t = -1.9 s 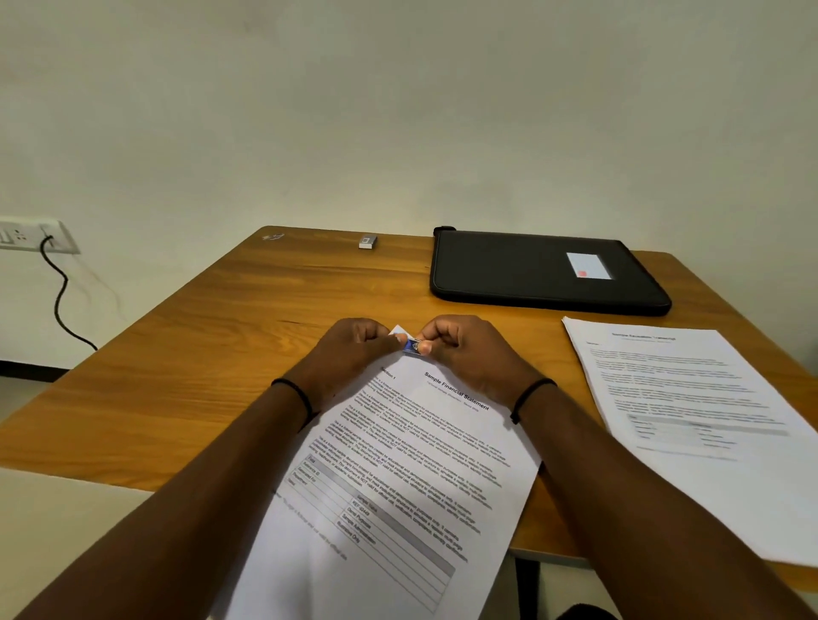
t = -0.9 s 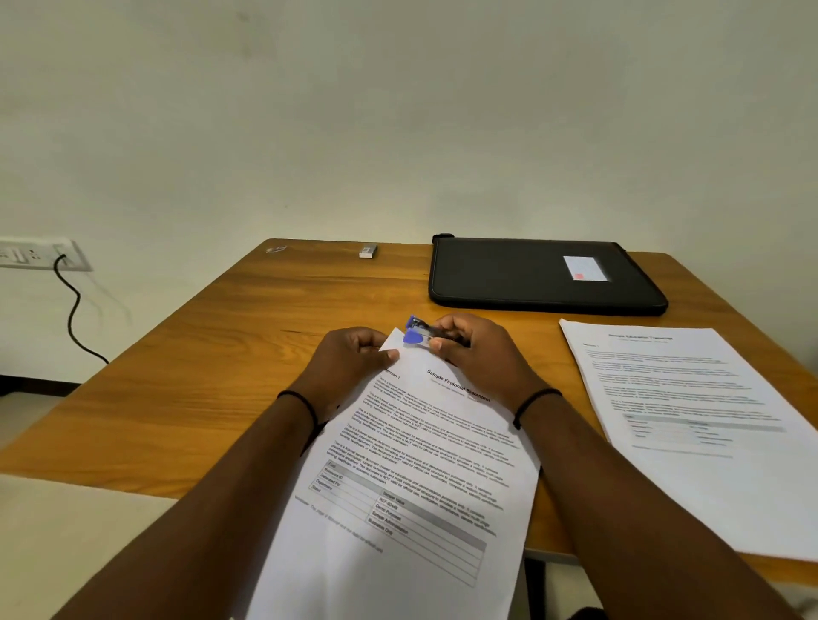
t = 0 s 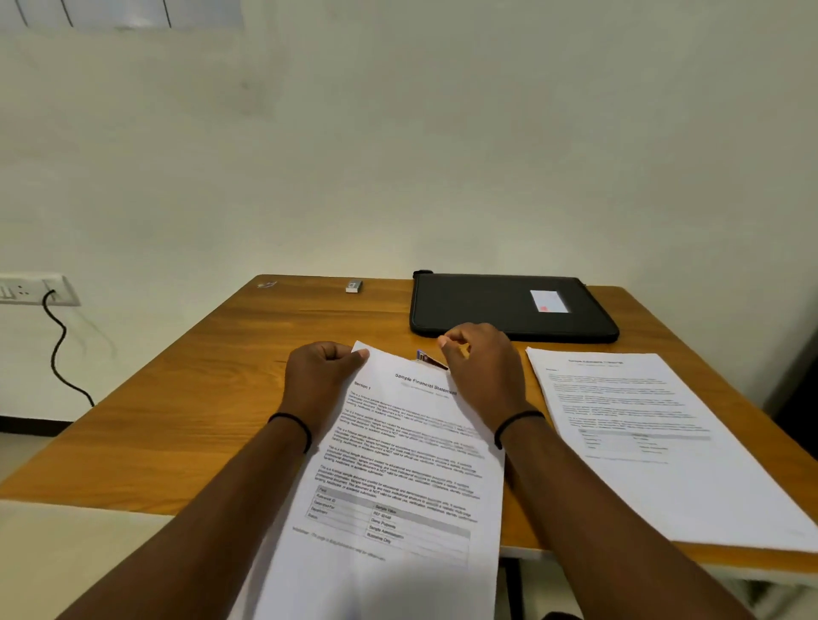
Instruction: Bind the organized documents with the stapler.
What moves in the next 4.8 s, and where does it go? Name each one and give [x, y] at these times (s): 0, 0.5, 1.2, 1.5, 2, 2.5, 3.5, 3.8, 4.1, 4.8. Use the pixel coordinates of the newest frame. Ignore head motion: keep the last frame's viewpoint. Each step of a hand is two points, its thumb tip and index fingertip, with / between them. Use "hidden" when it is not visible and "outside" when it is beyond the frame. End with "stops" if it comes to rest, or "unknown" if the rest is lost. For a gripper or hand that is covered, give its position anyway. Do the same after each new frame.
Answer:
small silver and blue stapler: [432, 360] [432, 360] [432, 360] [432, 360] [432, 360] [432, 360] [385, 368] [379, 332] [371, 294] [378, 288]
stapled financial statement document: [390, 479] [445, 428] [624, 438] [623, 440] [499, 310] [292, 326] [212, 408] [211, 400] stops
education transcript paper stack: [639, 432] [639, 432] [639, 432] [623, 447] [495, 317] hidden hidden hidden hidden hidden
left hand: [366, 353]/[360, 373] [351, 307]/[358, 331] [580, 400]/[569, 401] [578, 413]/[567, 404] [448, 264]/[449, 252] [237, 373]/[242, 354] [257, 376]/[227, 347] [314, 339]/[295, 327] [319, 348]/[299, 326] [319, 347]/[300, 327]
right hand: [444, 334]/[448, 334] [499, 371]/[504, 369] [675, 422]/[717, 424] [668, 429]/[703, 426] [562, 298]/[569, 268] [317, 374]/[330, 351] [392, 371]/[382, 379] [359, 362]/[367, 334] [346, 317]/[363, 295] [401, 313]/[426, 295]

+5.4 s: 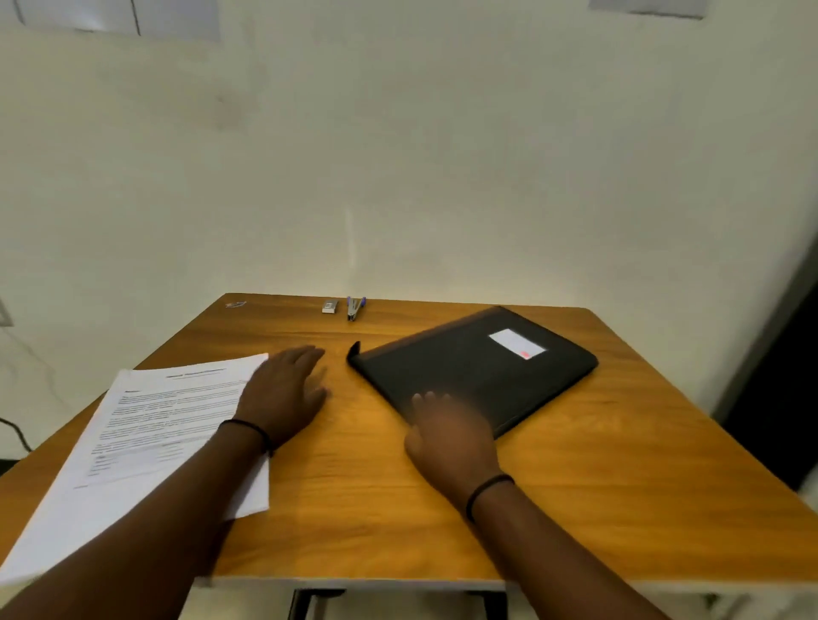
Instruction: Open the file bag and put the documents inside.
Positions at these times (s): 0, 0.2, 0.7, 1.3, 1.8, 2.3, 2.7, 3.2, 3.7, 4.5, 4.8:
black zippered file bag: [476, 367] [482, 386] [471, 390] [474, 394] [483, 425] [464, 421] [474, 413] [483, 406] [483, 405] [506, 396] [503, 390]
left hand: [331, 390]/[320, 350] [393, 419]/[374, 378] [516, 467]/[453, 406] [494, 454]/[440, 409] [557, 487]/[510, 415] [545, 493]/[522, 426] [567, 473]/[522, 409] [575, 447]/[534, 401] [574, 447]/[541, 407] [486, 478]/[458, 413] [490, 481]/[472, 423]
right hand: [415, 424]/[418, 390] [437, 459]/[433, 425] [501, 390]/[514, 374] [559, 362]/[585, 362] [618, 400]/[609, 395] [593, 372]/[581, 373] [618, 394]/[604, 398] [644, 452]/[629, 450] [599, 445]/[593, 453] [524, 453]/[521, 465] [558, 435]/[549, 442]

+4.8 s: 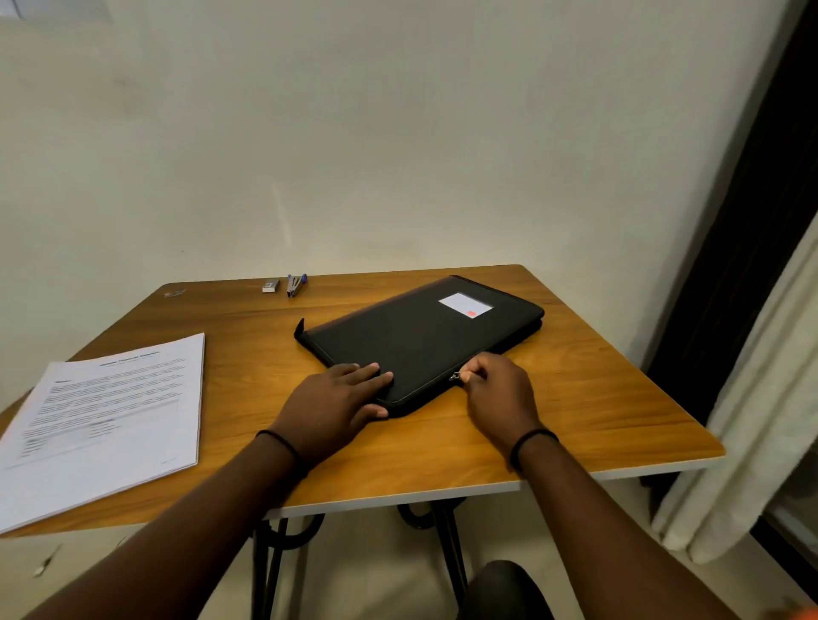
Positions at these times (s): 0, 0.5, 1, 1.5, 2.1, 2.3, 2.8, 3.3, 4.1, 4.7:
black zippered file bag: [419, 337] [446, 323] [467, 319] [472, 327] [471, 337] [474, 337] [409, 343] [399, 361] [410, 362] [407, 366]
left hand: [394, 412]/[391, 369] [429, 373]/[429, 347] [429, 365]/[422, 339] [375, 372]/[396, 352] [420, 381]/[403, 356] [427, 380]/[403, 357] [308, 329]/[369, 347] [235, 406]/[245, 401] [229, 408]/[235, 403] [308, 379]/[289, 345]
right hand: [469, 371]/[461, 378] [496, 377]/[487, 384] [493, 377]/[488, 379] [414, 384]/[412, 393] [512, 361]/[551, 361] [536, 351]/[567, 340] [330, 296]/[332, 248] [335, 376]/[337, 368] [529, 332]/[528, 297] [467, 346]/[473, 338]

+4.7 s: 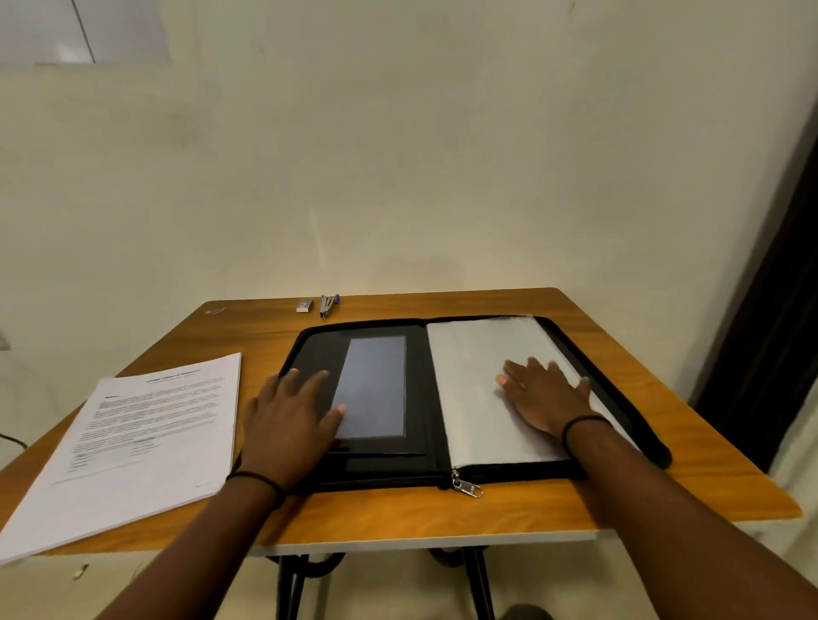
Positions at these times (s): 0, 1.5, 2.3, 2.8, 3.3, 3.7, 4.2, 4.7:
stapled financial statement document: [141, 441] [161, 420] [357, 389] [320, 418] [221, 545] [204, 594] [228, 601] outside
black zippered file bag: [438, 396] [435, 394] [435, 394] [405, 424] [327, 571] [308, 615] [317, 591] [317, 591]
left hand: [340, 407]/[321, 371] [64, 448]/[65, 431] [287, 388]/[266, 414] [225, 417]/[207, 456] [40, 595]/outside outside [83, 598]/[78, 570] [81, 563]/[83, 571]
right hand: [501, 377]/[507, 368] [194, 416]/[212, 422] [400, 390]/[422, 390] [361, 425]/[384, 425] [282, 469]/[325, 458] [263, 481]/[314, 445] [271, 477]/[313, 453] [270, 490]/[293, 490]

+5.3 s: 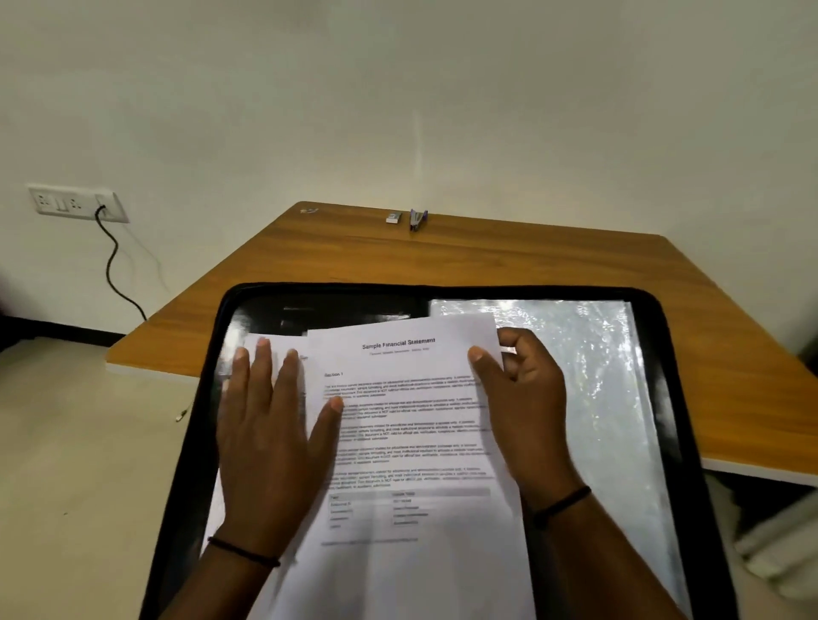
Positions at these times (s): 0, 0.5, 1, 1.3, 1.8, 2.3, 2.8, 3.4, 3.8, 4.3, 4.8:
stapled financial statement document: [409, 473] [435, 417] [486, 311] [510, 299] [588, 169] [583, 177] [597, 187] [557, 235] [508, 290] [514, 274] [609, 187]
education transcript paper stack: [249, 479] [368, 458] stops
left hand: [336, 400]/[288, 357] [380, 376]/[377, 356] [419, 250]/[430, 251] [430, 232]/[440, 248] [513, 330]/[503, 309] [510, 327]/[507, 320] [501, 325]/[503, 315] [484, 316]/[493, 298] [466, 283]/[480, 272] [454, 292]/[467, 278] [417, 234]/[431, 233]
right hand: [475, 350]/[478, 342] [524, 318]/[521, 296] [527, 337]/[523, 294] [555, 316]/[552, 281] [607, 198]/[609, 186] [585, 221]/[594, 196] [607, 216]/[606, 178] [598, 275]/[599, 238] [556, 309]/[545, 277] [569, 326]/[558, 299] [617, 266]/[621, 240]

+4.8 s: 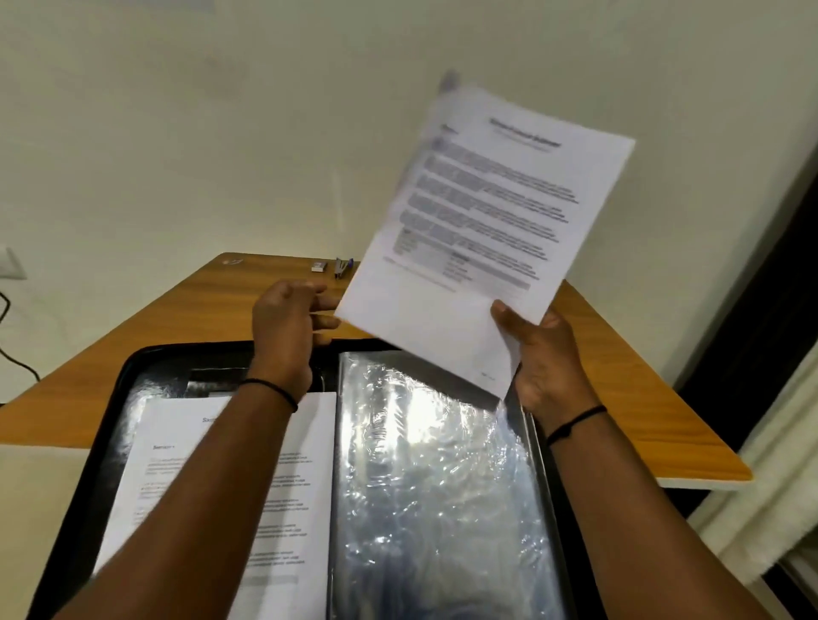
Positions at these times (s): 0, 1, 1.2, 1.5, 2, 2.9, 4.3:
stapled financial statement document: [479, 243] [499, 174] [489, 168] [475, 200] [464, 238] [423, 265] [431, 309]
left hand: [316, 289]/[329, 287] [458, 377]/[455, 364] [463, 382]/[466, 363] [460, 383]/[462, 364] [417, 363]/[411, 352] [360, 344]/[362, 341] [369, 278]/[346, 282]
right hand: [491, 309]/[496, 287] [487, 254]/[502, 228] [480, 259]/[493, 233] [487, 277]/[491, 256] [489, 292]/[487, 268] [468, 311]/[462, 281] [476, 346]/[465, 318]

